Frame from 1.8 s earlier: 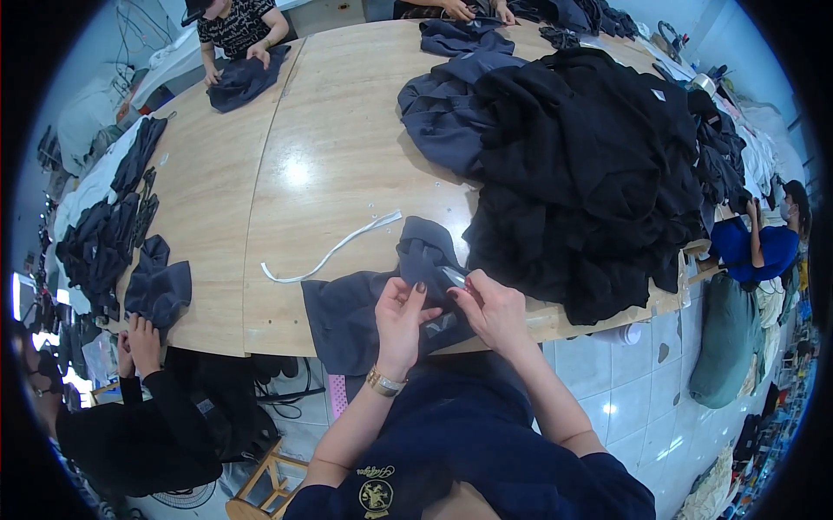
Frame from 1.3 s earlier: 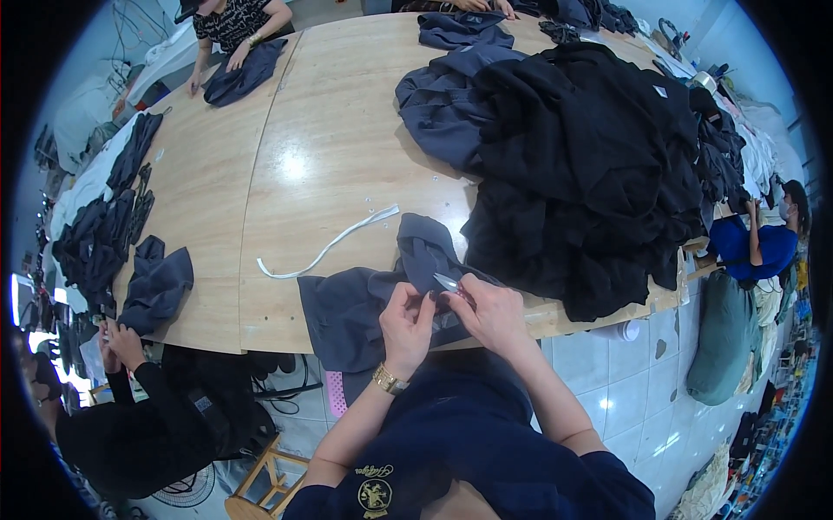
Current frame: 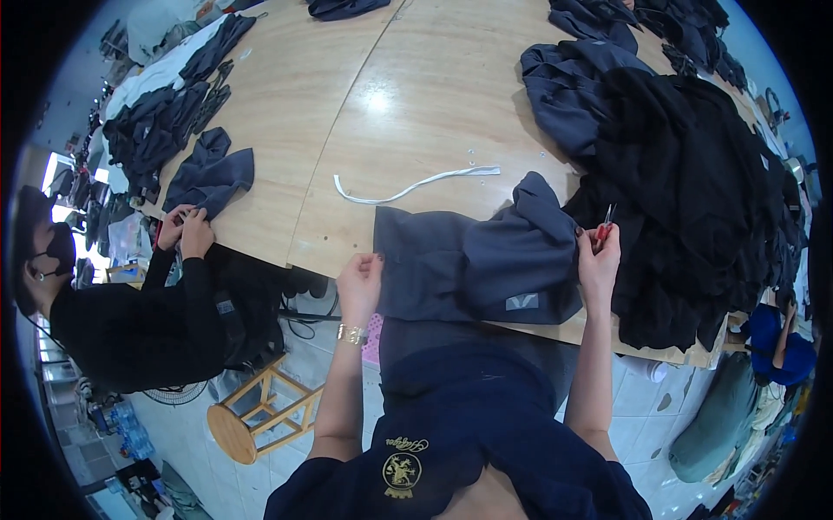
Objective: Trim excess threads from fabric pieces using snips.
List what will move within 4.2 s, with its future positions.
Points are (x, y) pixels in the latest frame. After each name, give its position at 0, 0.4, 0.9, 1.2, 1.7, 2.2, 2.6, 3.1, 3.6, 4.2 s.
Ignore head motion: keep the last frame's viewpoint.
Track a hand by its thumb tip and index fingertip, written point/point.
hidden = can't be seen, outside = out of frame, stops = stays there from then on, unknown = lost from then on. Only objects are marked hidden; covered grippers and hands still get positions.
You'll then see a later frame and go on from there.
dark gray fabric piece: (479, 260) (475, 256) (469, 246) (482, 241) (481, 230) (469, 240) (465, 235) (474, 239) (474, 232) (473, 231)
red-handled thread snips: (605, 229) (581, 245) (567, 219) (601, 206) (528, 275) (574, 231) (529, 262) (508, 313) (489, 274) (485, 274)
left hand: (377, 257)/(374, 261) (399, 242)/(399, 240) (347, 221)/(352, 216) (385, 204)/(371, 198) (470, 227)/(485, 234) (439, 234)/(433, 223) (467, 267)/(493, 282) (424, 245)/(437, 236) (436, 255)/(445, 250) (433, 255)/(442, 250)
right hand: (581, 229)/(593, 237) (555, 231)/(573, 237) (562, 231)/(573, 223) (575, 208)/(592, 207) (497, 269)/(522, 262) (548, 231)/(558, 230) (515, 261)/(525, 250) (490, 311)/(501, 296) (480, 283)/(503, 280) (480, 286)/(502, 282)

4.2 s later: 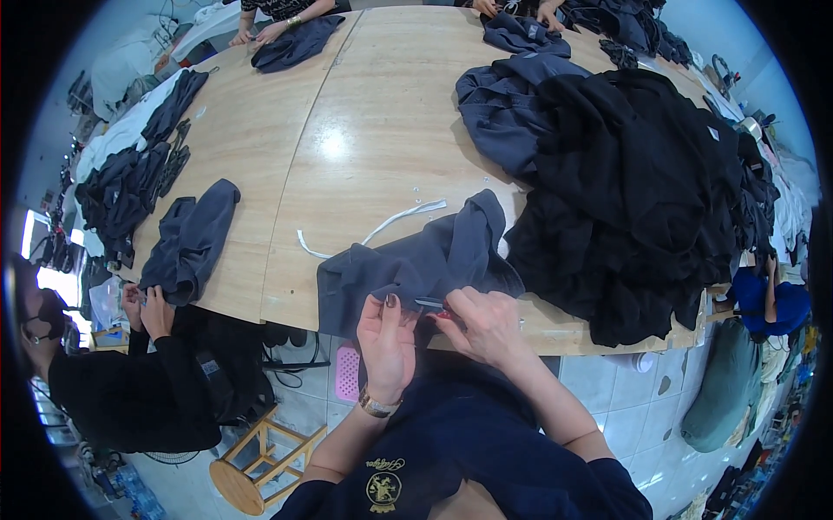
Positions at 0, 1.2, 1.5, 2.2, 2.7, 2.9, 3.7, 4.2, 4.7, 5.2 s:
dark gray fabric piece: (422, 270) (423, 269) (424, 268) (425, 269) (423, 272) (427, 270) (395, 301) (413, 298) (427, 292) (432, 288)
red-handled thread snips: (440, 308) (441, 306) (458, 292) (445, 308) (438, 310) (450, 302) (486, 251) (513, 248) (506, 252) (488, 274)
left hand: (387, 299)/(394, 293) (384, 301)/(391, 293) (387, 298)/(395, 290) (388, 301)/(395, 293) (391, 305)/(399, 297) (393, 301)/(401, 295) (431, 283)/(417, 263) (428, 251)/(439, 251) (409, 264)/(408, 275) (418, 265)/(409, 264)
right hand: (437, 320)/(458, 313) (437, 317)/(455, 311) (442, 305)/(459, 305) (439, 318)/(458, 313) (436, 322)/(453, 314) (441, 315)/(458, 308) (473, 265)/(478, 242) (490, 255)/(504, 244) (478, 265)/(493, 261) (456, 289)/(480, 268)

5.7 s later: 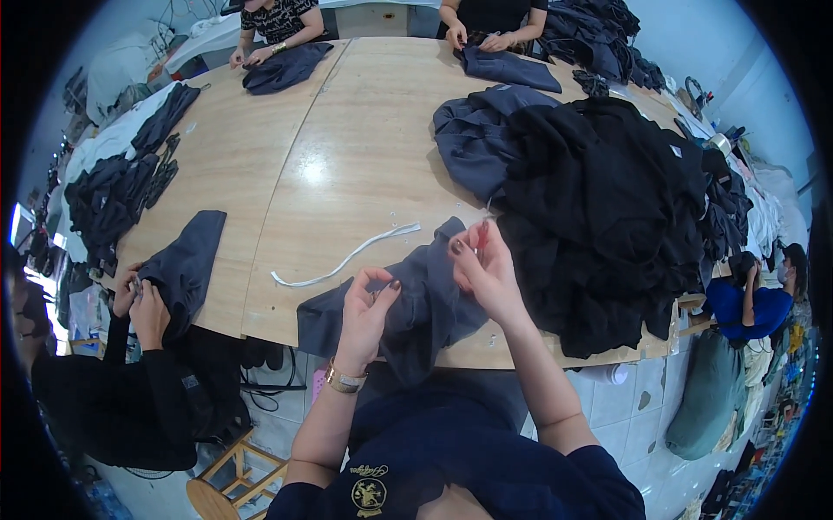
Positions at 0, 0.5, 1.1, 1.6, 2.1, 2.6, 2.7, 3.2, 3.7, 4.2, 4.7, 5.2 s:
red-handled thread snips: (474, 250) (443, 300) (442, 299) (438, 300) (453, 269) (448, 275) (439, 293) (437, 299) (438, 299) (483, 280) (503, 276) (459, 325)
left hand: (397, 285)/(392, 277) (400, 284)/(400, 277) (398, 286)/(403, 279) (404, 288)/(409, 281) (405, 286)/(409, 279) (399, 282)/(400, 274) (400, 281)/(399, 273) (405, 284)/(405, 274) (408, 284)/(406, 275) (402, 300)/(390, 288) (364, 305)/(356, 306) (392, 309)/(423, 314)
right hand: (454, 245)/(469, 247) (441, 314)/(459, 302) (441, 312)/(456, 300) (439, 312)/(455, 297) (438, 276)/(439, 265) (438, 287)/(448, 280) (434, 307)/(452, 295) (437, 309)/(452, 299) (439, 311)/(455, 299) (469, 286)/(480, 278) (500, 289)/(507, 280) (432, 337)/(454, 317)

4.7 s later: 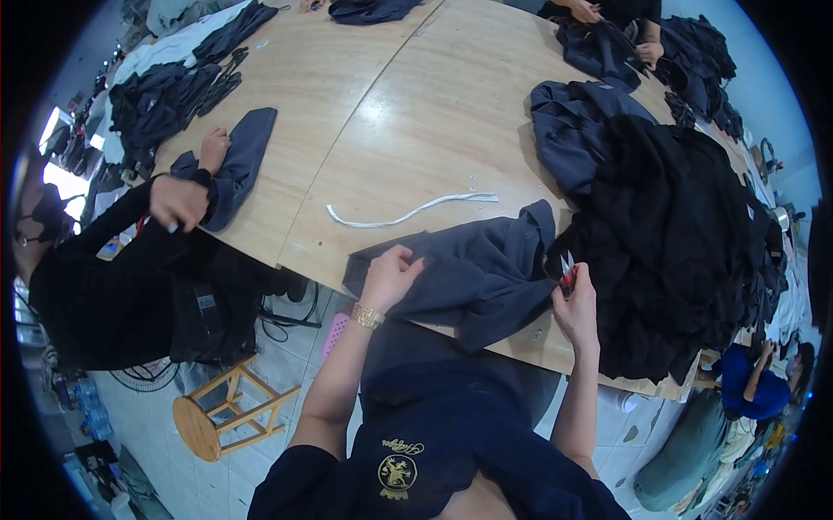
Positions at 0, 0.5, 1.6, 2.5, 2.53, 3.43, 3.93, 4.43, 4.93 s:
dark gray fabric piece: (466, 276) (485, 273) (498, 271) (499, 269) (499, 269) (500, 268) (502, 272) (494, 271) (493, 268)
red-handled thread snips: (568, 274) (522, 313) (501, 301) (532, 301) (538, 303) (501, 295) (498, 300) (504, 284) (524, 283)
left hand: (418, 263)/(408, 261) (458, 277)/(485, 290) (479, 302)/(485, 282) (478, 299)/(487, 281) (476, 297)/(486, 279) (477, 293)/(481, 274) (480, 300)/(479, 284) (477, 296)/(472, 283) (477, 289)/(469, 297)
right hand: (561, 286)/(571, 280) (492, 318)/(518, 303) (499, 311)/(517, 307) (518, 293)/(525, 279) (522, 292)/(529, 280) (494, 304)/(507, 301) (497, 300)/(500, 282) (496, 287)/(494, 284) (504, 287)/(500, 287)

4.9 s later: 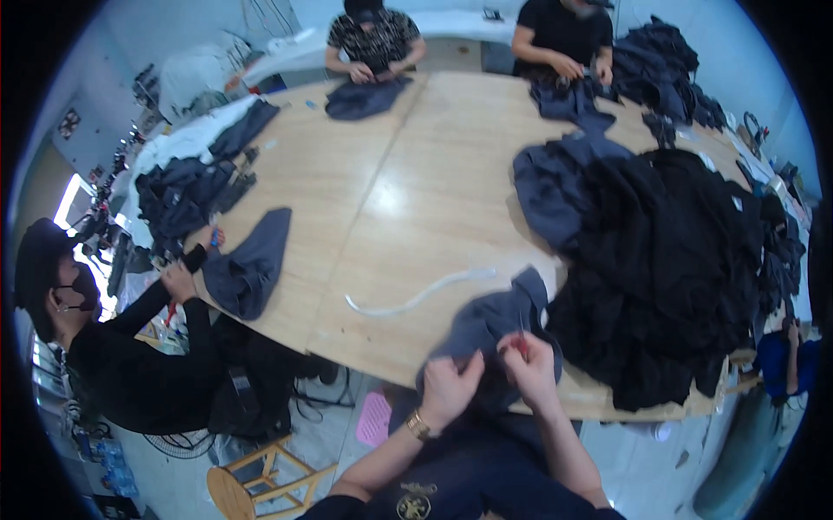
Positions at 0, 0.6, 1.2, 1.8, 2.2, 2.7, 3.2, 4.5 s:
red-handled thread snips: (522, 343) (490, 353) (506, 346) (494, 349) (486, 356) (495, 350) (515, 352) (490, 351)
left hand: (479, 356)/(474, 364) (464, 350)/(467, 337) (468, 352)/(468, 336) (464, 353)/(466, 339) (463, 351)/(463, 334) (450, 352)/(459, 335) (462, 347)/(455, 329) (459, 349)/(459, 329)
right hand: (503, 350)/(500, 351) (488, 363)/(499, 356) (488, 352)/(501, 351) (489, 357)/(498, 357) (482, 363)/(495, 362) (478, 355)/(495, 344) (486, 356)/(506, 352) (484, 363)/(497, 363)

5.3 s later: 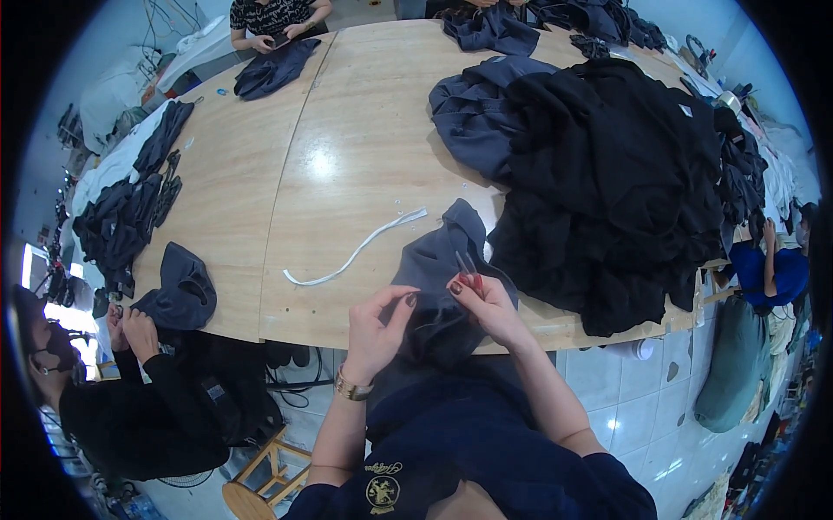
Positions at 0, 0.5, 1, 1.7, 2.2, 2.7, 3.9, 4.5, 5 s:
red-handled thread snips: (471, 277) (479, 269) (454, 292) (454, 296) (444, 269) (457, 282) (441, 285) (467, 264) (459, 262)
left hand: (411, 300)/(413, 295) (384, 278)/(397, 289) (404, 287)/(405, 270) (402, 285)/(408, 274) (424, 297)/(427, 283) (407, 271)/(412, 267) (413, 269)/(422, 273) (421, 285)/(423, 270) (405, 276)/(401, 272)
right hand: (451, 289)/(448, 298) (460, 289)/(451, 279) (439, 294)/(435, 280) (435, 301)/(436, 286) (433, 279)/(439, 270) (453, 284)/(462, 279) (435, 295)/(447, 289) (445, 273)/(453, 284) (443, 258)/(436, 257)

